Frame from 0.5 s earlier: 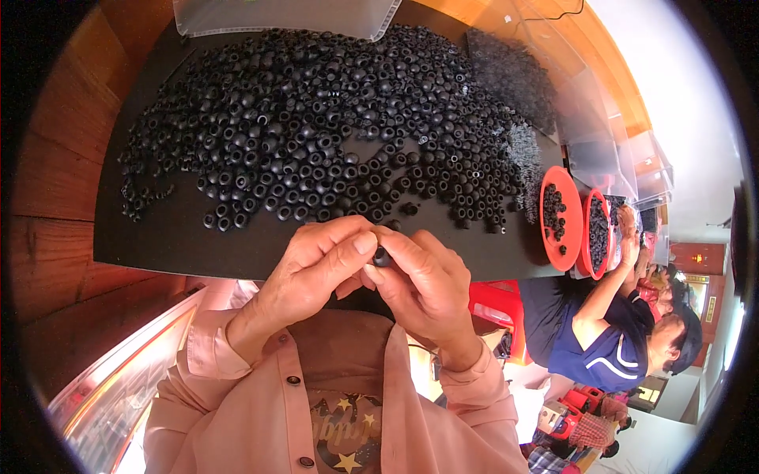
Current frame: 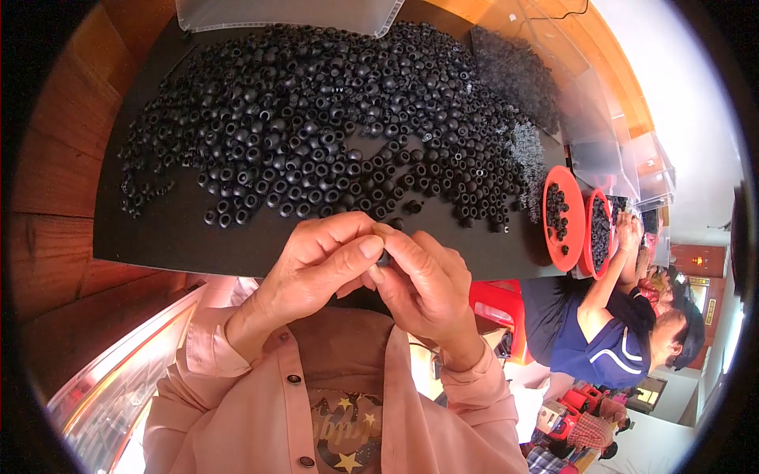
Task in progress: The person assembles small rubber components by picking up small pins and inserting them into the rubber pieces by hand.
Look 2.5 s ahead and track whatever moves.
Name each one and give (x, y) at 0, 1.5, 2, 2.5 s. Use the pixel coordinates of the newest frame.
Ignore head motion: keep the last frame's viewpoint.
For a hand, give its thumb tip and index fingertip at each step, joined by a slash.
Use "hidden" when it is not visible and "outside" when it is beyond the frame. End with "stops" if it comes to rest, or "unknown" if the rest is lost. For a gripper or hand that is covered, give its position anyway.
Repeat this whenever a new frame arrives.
left hand: (374, 239)/(393, 247) (373, 249)/(384, 254) (372, 250)/(375, 263) (373, 253)/(378, 257)

